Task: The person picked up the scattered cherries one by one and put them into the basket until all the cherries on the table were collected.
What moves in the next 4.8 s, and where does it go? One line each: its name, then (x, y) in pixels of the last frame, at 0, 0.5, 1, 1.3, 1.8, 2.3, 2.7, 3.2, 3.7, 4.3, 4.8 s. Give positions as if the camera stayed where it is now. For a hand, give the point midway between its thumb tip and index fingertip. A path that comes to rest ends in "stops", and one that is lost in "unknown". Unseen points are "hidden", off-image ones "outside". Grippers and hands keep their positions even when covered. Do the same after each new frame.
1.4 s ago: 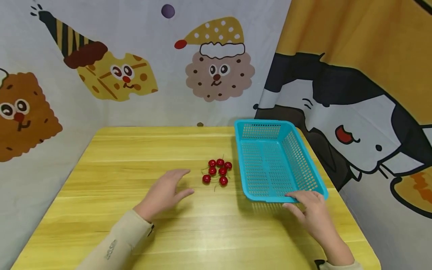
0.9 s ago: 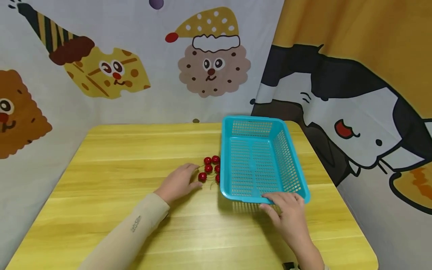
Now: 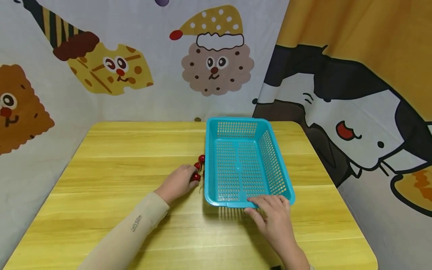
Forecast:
red cherry: (196, 177) (192, 168) (238, 183) (244, 189) (242, 189) (246, 192) (224, 137) stops
left hand: (198, 179) (198, 170) (242, 186) (248, 193) (247, 192) (248, 192) (247, 193) (237, 186) (238, 189) stops
right hand: (248, 207) (250, 205) (253, 202) (254, 203) (253, 203) (253, 203) (260, 202) stops

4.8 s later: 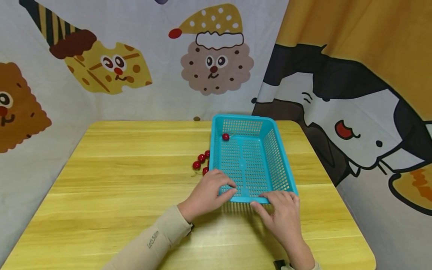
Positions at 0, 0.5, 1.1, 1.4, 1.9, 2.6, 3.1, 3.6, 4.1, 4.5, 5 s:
red cherry: (196, 166) (196, 166) (196, 166) (196, 164) (195, 161) (194, 157) (224, 175) (224, 176) (239, 169) stops
left hand: (237, 191) (237, 192) (237, 195) (220, 166) (204, 169) (199, 158) (232, 177) stops

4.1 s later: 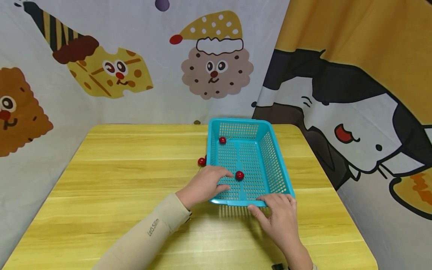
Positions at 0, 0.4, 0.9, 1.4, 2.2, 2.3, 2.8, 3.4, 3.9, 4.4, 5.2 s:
red cherry: (202, 162) (202, 162) (202, 162) (202, 162) (203, 162) hidden hidden hidden hidden hidden (234, 168)
left hand: (233, 183) (233, 183) (233, 180) (217, 165) (206, 166) (207, 166) (206, 164) (207, 168) (208, 167) (208, 153) (239, 168)

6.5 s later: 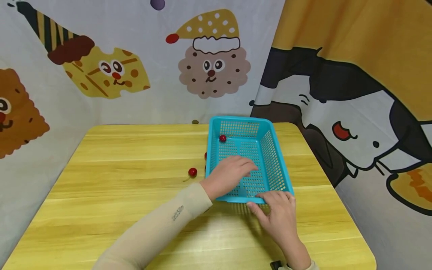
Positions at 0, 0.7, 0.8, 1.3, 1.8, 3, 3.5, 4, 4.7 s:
red cherry: (192, 173) (192, 173) (192, 173) hidden hidden hidden hidden hidden (231, 181)
left hand: (256, 173) (247, 179) (247, 177) (206, 155) (206, 176) (205, 160) (232, 176) (236, 179) (236, 184)

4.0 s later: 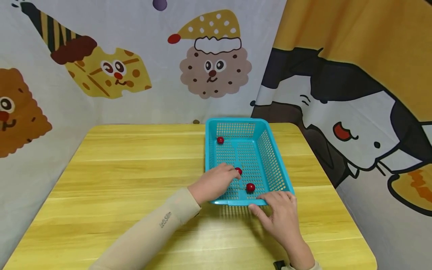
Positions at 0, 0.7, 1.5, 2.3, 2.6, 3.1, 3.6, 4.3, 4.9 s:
red cherry: hidden (230, 182) (222, 175) stops
red cherry: hidden hidden hidden hidden hidden hidden hidden (217, 180) (225, 197)
left hand: (237, 179) (237, 183) (215, 160) (208, 185) (211, 192) (211, 203) (204, 200) (226, 180) (234, 188)

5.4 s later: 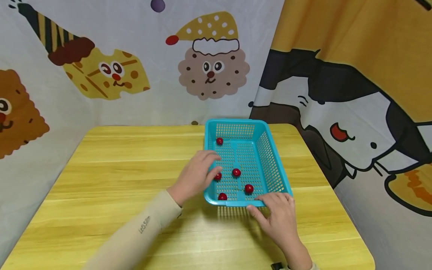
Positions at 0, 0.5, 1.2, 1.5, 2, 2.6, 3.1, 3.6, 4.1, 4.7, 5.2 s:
turquoise plastic basket: (244, 162) (245, 162) (246, 161) (246, 161) (251, 161) (257, 161) stops
red cherry: hidden hidden hidden hidden (208, 169) (211, 165) (219, 141) (233, 169) (245, 177) stops
left hand: (221, 163) (197, 132) (212, 150) (209, 153) (211, 159) (216, 168) (223, 143) (235, 158) (213, 176) (217, 183) (205, 179)
right hand: (253, 206) (254, 206) (253, 205) (253, 205) (262, 204) stops

